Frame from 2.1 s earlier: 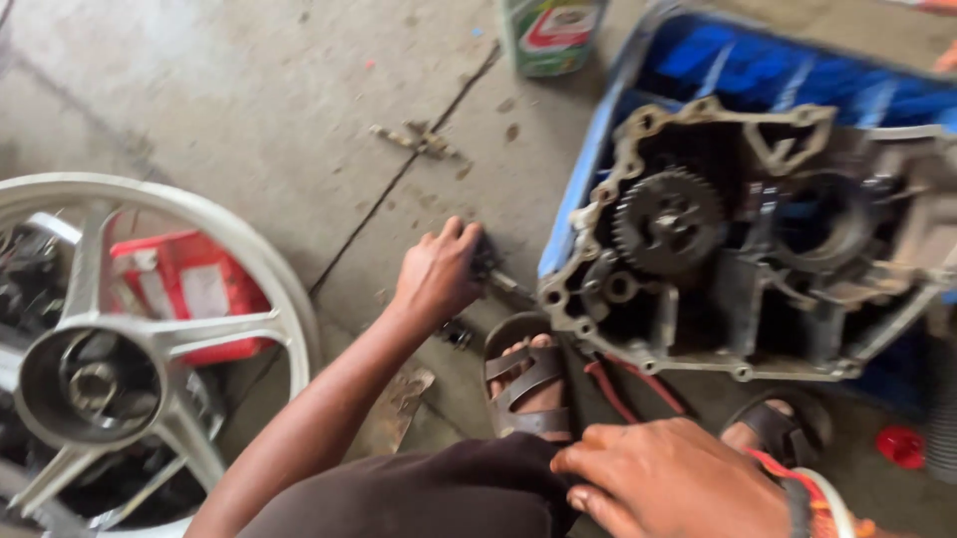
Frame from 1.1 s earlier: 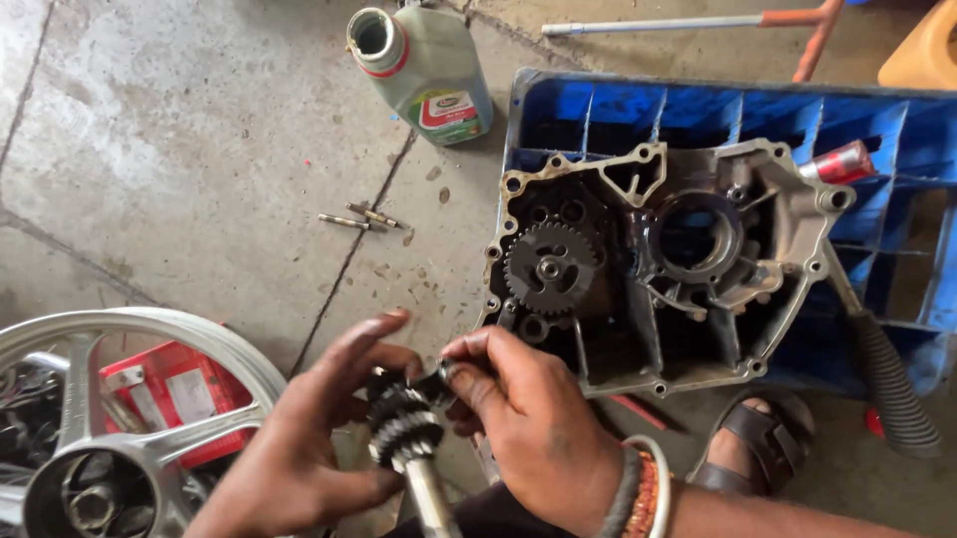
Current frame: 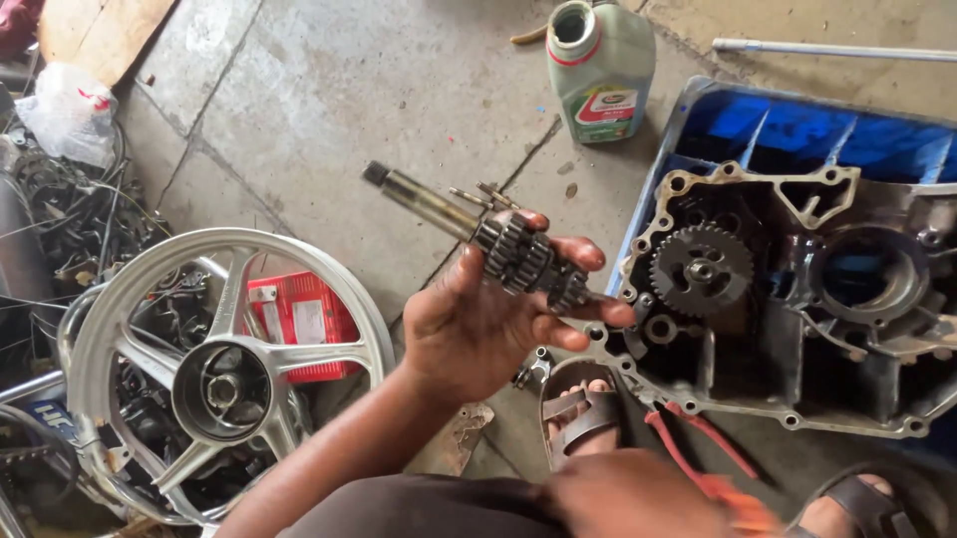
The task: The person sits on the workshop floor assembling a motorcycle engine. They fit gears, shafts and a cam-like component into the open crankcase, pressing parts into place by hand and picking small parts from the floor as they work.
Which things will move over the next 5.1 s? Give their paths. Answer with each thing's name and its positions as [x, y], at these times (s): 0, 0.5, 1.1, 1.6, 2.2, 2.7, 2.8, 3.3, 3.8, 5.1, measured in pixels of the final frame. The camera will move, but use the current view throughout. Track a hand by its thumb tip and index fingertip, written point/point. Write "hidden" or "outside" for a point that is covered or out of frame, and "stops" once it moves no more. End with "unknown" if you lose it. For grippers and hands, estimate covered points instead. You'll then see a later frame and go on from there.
transmission shaft with gear cluster: [486, 236] [487, 234] [552, 244] [937, 181] [897, 313] [893, 351] [891, 352] [857, 320] [864, 318] [843, 305]
left hand: [471, 261]/[541, 229] [449, 219]/[538, 217] [502, 253]/[592, 219] [911, 262]/[889, 126] [834, 340]/[858, 232] [830, 310]/[841, 255] [833, 305]/[842, 284] [757, 358]/[813, 272] [688, 326]/[778, 236] [739, 360]/[754, 233]
right hand: [575, 484]/[563, 461] [728, 354]/[701, 331] [655, 318]/[653, 282] outside/[876, 200] outside/[873, 277] [927, 395]/[875, 287] [921, 393]/[862, 284] [919, 359]/[865, 278] [830, 399]/[826, 283] [844, 334]/[825, 268]

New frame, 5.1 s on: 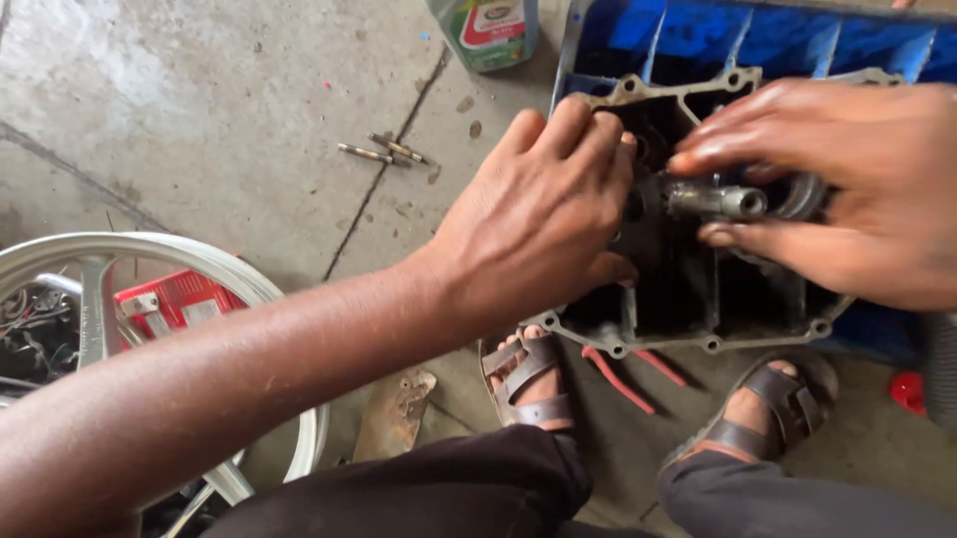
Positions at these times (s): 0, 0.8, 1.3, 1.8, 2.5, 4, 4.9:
transmission shaft with gear cluster: [691, 199] [666, 205] [686, 178] stops
small steel shift fork: hidden hidden [448, 314] [398, 138] [709, 49] hidden hidden
left hand: [618, 274]/[615, 132] [581, 285]/[588, 145] [449, 292]/[447, 268] [445, 162]/[422, 135] [699, 82]/[688, 62] [671, 128]/[661, 99] [649, 109]/[658, 90]
right hand: [712, 228]/[687, 159] [717, 244]/[708, 198] unknown

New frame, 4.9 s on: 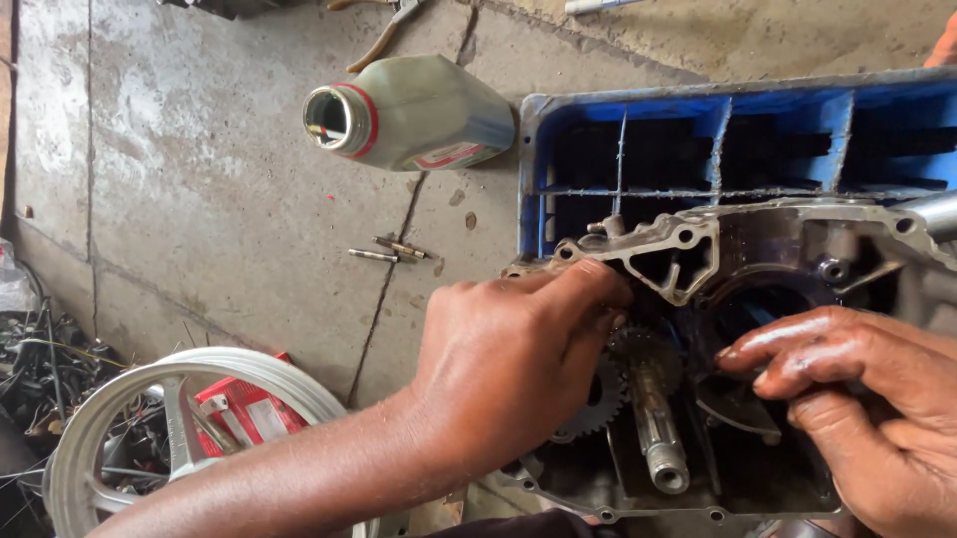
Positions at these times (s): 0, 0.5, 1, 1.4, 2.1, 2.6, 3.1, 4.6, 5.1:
left hand: [611, 323]/[620, 296] [604, 322]/[609, 290] [617, 317]/[626, 284] [601, 339]/[615, 293] [640, 334]/[618, 325] [620, 315]/[609, 319] [636, 294]/[628, 292] [626, 291]/[624, 279] [618, 299]/[617, 281]
right hand: [795, 379]/[776, 383] [841, 426]/[855, 418] [787, 407]/[782, 409] [766, 403]/[741, 377] [733, 398]/[706, 344] [706, 377]/[688, 310] [706, 362]/[674, 301] [779, 312]/[731, 265] [802, 263]/[774, 237]

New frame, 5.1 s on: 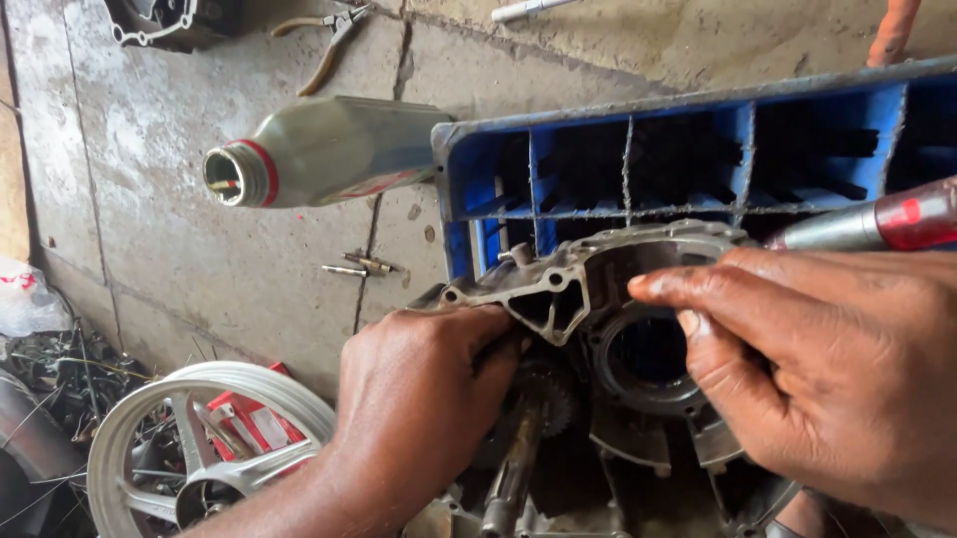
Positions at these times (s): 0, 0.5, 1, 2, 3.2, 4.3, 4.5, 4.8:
dark steel shift fork: hidden hidden hidden hidden hidden hidden [543, 346] [543, 373]
left hand: [509, 351]/[515, 327] [505, 360]/[512, 334] [512, 357]/[528, 308] [535, 340]/[531, 320] [530, 355]/[530, 322] [538, 351]/[522, 307] [513, 354]/[504, 301] [486, 372]/[508, 305]
right hand: [686, 312]/[658, 282] [666, 344]/[639, 304] [665, 340]/[641, 293] [654, 335]/[651, 286] [636, 401]/[598, 346] [625, 386]/[577, 310] [642, 377]/[570, 309] [687, 379]/[626, 312]

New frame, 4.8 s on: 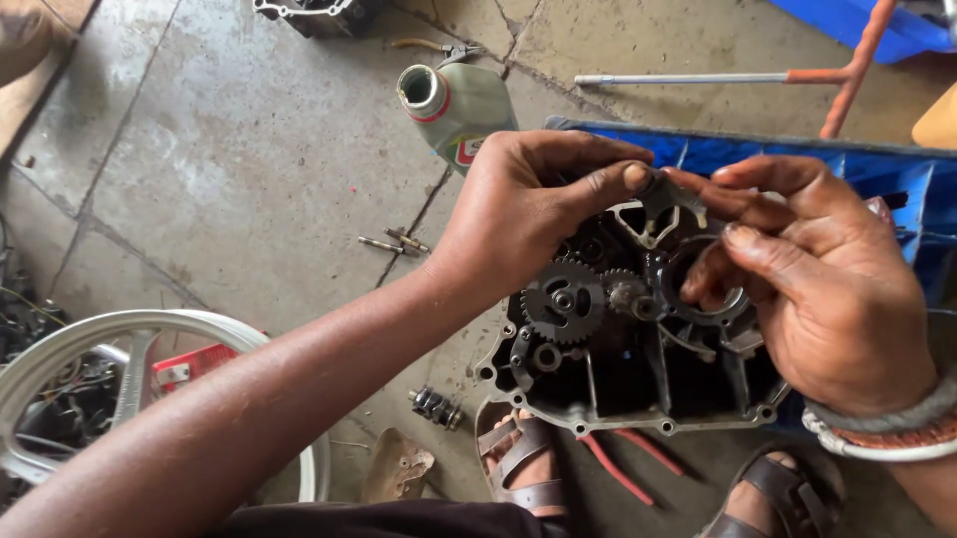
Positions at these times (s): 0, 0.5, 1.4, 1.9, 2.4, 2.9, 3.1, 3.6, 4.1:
small steel shift fork: hidden [735, 238] [819, 236] [829, 242] [834, 240] [865, 308] [856, 320] [833, 302] [818, 266]
dark steel shift fork: [667, 197] [678, 216] [714, 164] [702, 163] [698, 162] hidden hidden hidden hidden
left hand: [641, 176]/[648, 158] [666, 166]/[675, 161] [688, 167]/[737, 128] [665, 172]/[722, 133] [664, 167]/[717, 124] [593, 237]/[569, 243] [586, 246]/[565, 251] [588, 251]/[596, 247] [609, 248]/[601, 245]
right hand: [745, 236]/[716, 184] [769, 226]/[767, 175] [821, 280]/[857, 196] [811, 283]/[869, 198] [821, 278]/[878, 197] [853, 316]/[865, 271] [834, 331]/[840, 296] [810, 328]/[827, 273] [795, 298]/[812, 240]

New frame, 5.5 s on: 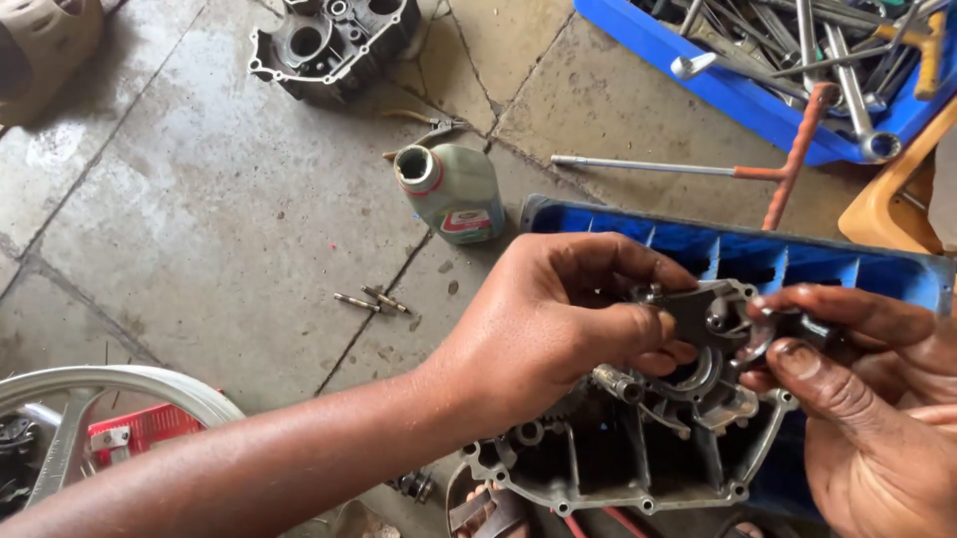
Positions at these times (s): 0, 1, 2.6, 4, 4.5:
small steel shift fork: [781, 332] [803, 331] hidden hidden hidden
dark steel shift fork: [691, 317] [679, 339] hidden hidden hidden
left hand: [661, 318]/[680, 287] [655, 328]/[690, 302] [566, 313]/[568, 306] [456, 433]/[470, 416] [462, 418]/[491, 395]
right hand: [800, 348]/[819, 309] [802, 351]/[816, 279] [624, 326]/[621, 295] unknown

